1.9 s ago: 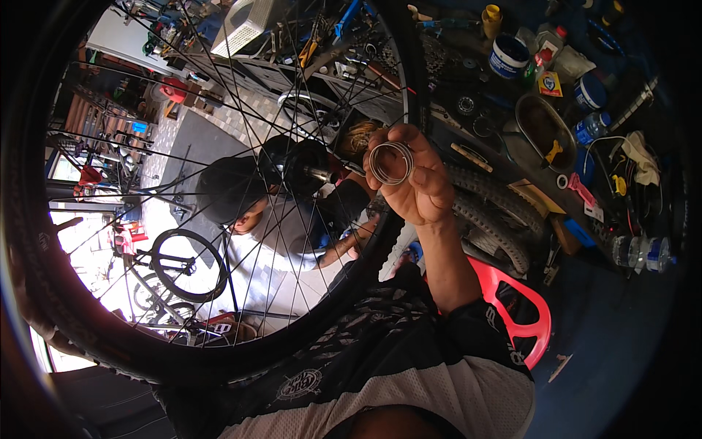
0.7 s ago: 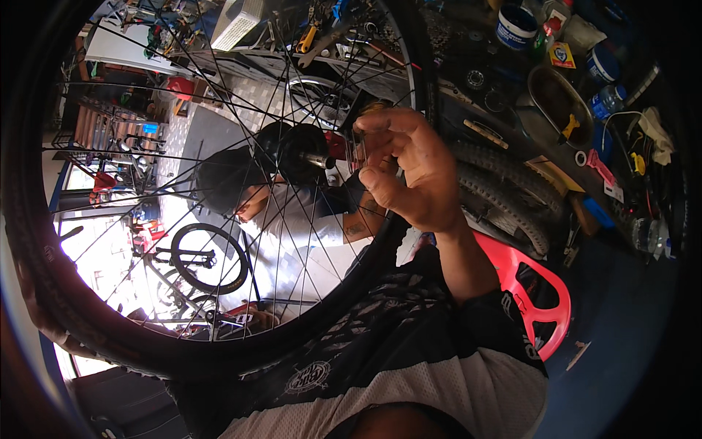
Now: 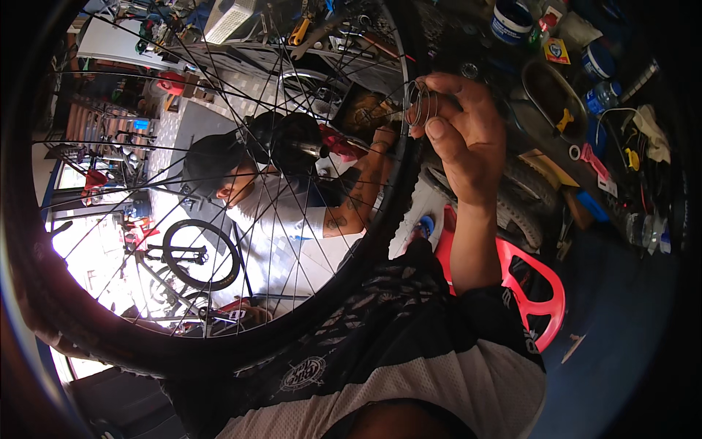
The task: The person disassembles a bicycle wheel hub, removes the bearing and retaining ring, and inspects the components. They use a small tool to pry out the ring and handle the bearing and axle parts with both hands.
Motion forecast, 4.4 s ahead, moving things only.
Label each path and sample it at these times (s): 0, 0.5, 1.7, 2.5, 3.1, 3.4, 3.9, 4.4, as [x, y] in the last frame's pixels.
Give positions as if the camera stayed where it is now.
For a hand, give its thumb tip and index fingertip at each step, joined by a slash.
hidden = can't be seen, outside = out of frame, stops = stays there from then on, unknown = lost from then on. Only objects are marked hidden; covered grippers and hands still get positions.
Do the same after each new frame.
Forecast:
silver coil spring: [418, 104] [418, 102] [318, 147] [306, 153] [302, 148] hidden hidden hidden
right hand: [425, 127]/[431, 77] [431, 123]/[431, 72] [312, 173]/[314, 124] [307, 182]/[308, 136] [309, 171]/[308, 130] [308, 168]/[310, 131] [309, 166]/[306, 130] [309, 166]/[303, 132]

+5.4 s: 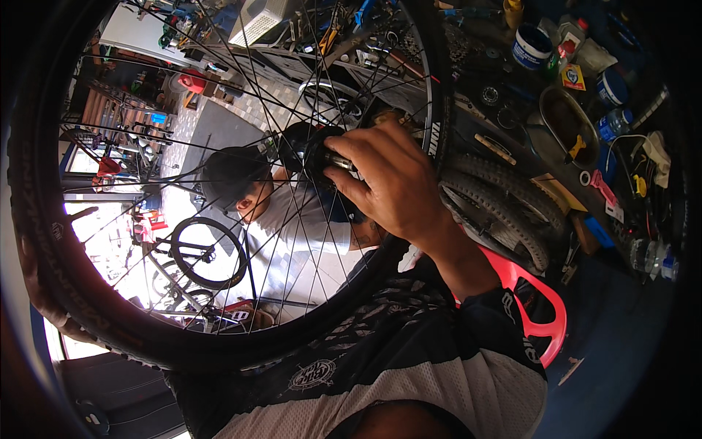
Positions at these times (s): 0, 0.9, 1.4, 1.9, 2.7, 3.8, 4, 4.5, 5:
bicycle wheel with black knobby tire: [302, 151] [300, 148] [302, 146] [307, 151] [306, 154] [316, 167] [289, 211] [231, 361] [266, 360]
left hand: [64, 284]/[31, 254] [65, 282]/[31, 250] [70, 275]/[37, 241] [91, 238]/[58, 203] [101, 233]/[69, 199] [106, 275]/[76, 243] [112, 323]/[70, 279] [232, 394]/[199, 365] [282, 387]/[258, 374]
right hand: [333, 175]/[335, 143] [335, 171]/[334, 147] [337, 176]/[340, 149] [344, 182]/[358, 134] [507, 120]/[519, 113] [467, 157]/[480, 142] [465, 162]/[476, 145] [446, 194]/[458, 175] [332, 241]/[333, 222]

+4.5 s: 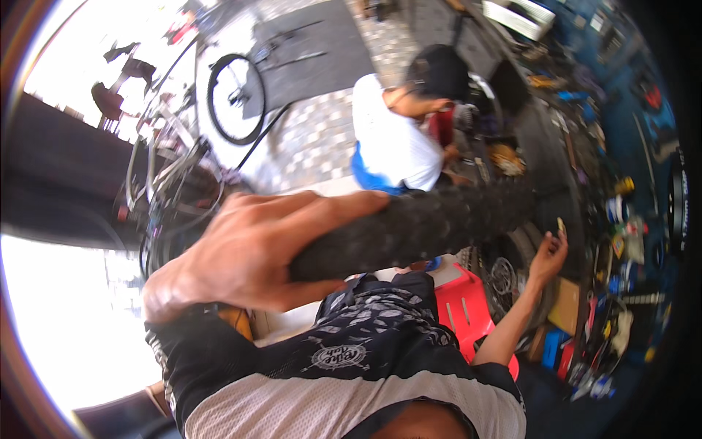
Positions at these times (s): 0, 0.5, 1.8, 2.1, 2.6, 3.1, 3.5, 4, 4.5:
bicycle wheel with black knobby tire: [422, 225] [282, 241] [230, 275] [228, 275] [222, 258] stops
left hand: [333, 278]/[376, 192] [259, 291]/[238, 255] [208, 280]/[193, 271] [202, 282]/[187, 275] [223, 269]/[209, 263] [336, 256]/[336, 243] [395, 246]/[396, 234] [448, 222]/[454, 212] [451, 201]/[456, 194]
right hand: [548, 234]/[558, 230] [473, 194]/[484, 182] [344, 210]/[350, 186] [351, 235]/[358, 211] [366, 275]/[382, 254] [450, 325]/[472, 315] [480, 312]/[496, 304] [515, 263]/[529, 257] [528, 240]/[540, 233]

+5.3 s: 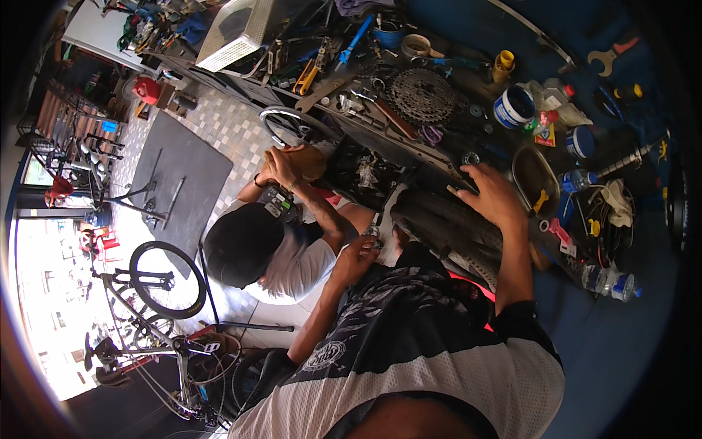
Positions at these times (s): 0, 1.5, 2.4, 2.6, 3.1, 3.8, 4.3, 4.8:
toothed metal ratchet ring: hidden [485, 179] [485, 179] [485, 179] [485, 179] [493, 170] [488, 154] [472, 147]
left hand: [376, 252]/[373, 238] [400, 232]/[401, 222] [399, 215]/[397, 205] [401, 212]/[401, 202] [413, 204]/[413, 194] [429, 212]/[429, 199] [424, 206]/[424, 195] [426, 203]/[424, 191]
right hand: [462, 193]/[465, 168] [493, 170]/[499, 153] [496, 145]/[497, 126] [498, 152]/[500, 134] [486, 180]/[489, 161] [484, 178]/[488, 166] [478, 170]/[481, 148] [465, 164]/[470, 137]

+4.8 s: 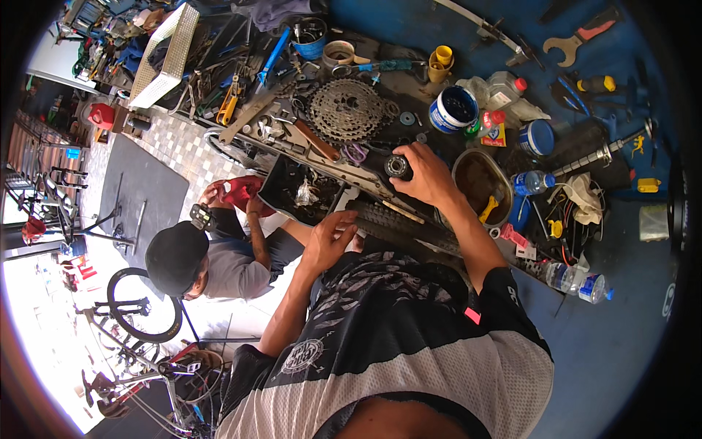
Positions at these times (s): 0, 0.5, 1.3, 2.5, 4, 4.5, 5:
black freehub body with bearing: [396, 167] [376, 169] [361, 183] [357, 178] [362, 178] [361, 170] [353, 183]
toothed metal ratchet ring: [396, 167] [375, 170] [367, 184] [364, 178] [371, 177] [362, 170] [349, 185]
left hand: [355, 227]/[353, 213] [375, 197]/[358, 159] [360, 202]/[351, 168] [358, 198]/[348, 165] [366, 199]/[353, 162] [353, 191]/[357, 149] [335, 199]/[358, 158]
right hand: [395, 181]/[398, 152] [378, 198]/[375, 148] [383, 203]/[360, 163] [379, 202]/[360, 154] [385, 207]/[371, 147] [373, 203]/[357, 139] [359, 217]/[345, 149]

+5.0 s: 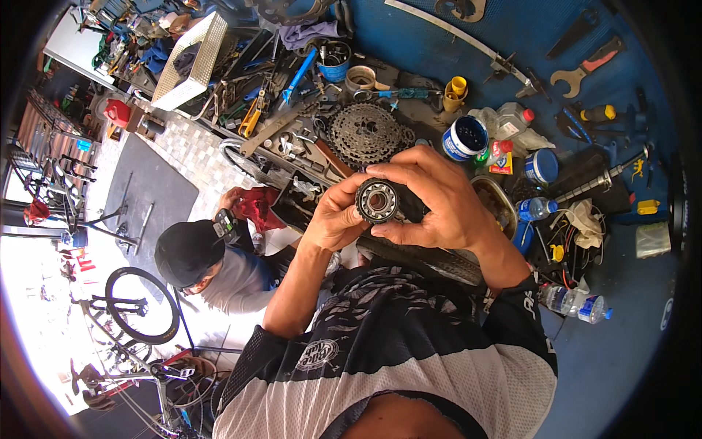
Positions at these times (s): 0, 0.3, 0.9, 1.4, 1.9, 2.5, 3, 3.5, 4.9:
black freehub body with bearing: [377, 201] [377, 202] [380, 199] [380, 200] [378, 200] [377, 200] [376, 198] [377, 198] [391, 187]
toothed metal ratchet ring: [377, 201] [377, 202] [380, 199] [380, 200] [378, 200] [377, 200] [376, 198] [377, 198] [391, 187]
left hand: [358, 215]/[380, 179] [357, 214]/[378, 178] [359, 212]/[381, 180] [361, 212]/[380, 181] [359, 212]/[379, 180] [359, 215]/[382, 181] [358, 211]/[384, 186] [357, 209]/[385, 175] [367, 152]/[394, 166]
right hand: [380, 232]/[374, 170] [384, 226]/[377, 173] [386, 222]/[381, 172] [385, 223]/[382, 172] [385, 222]/[382, 173] [384, 223]/[381, 175] [380, 223]/[377, 171] [385, 219]/[380, 175] [395, 207]/[393, 167]

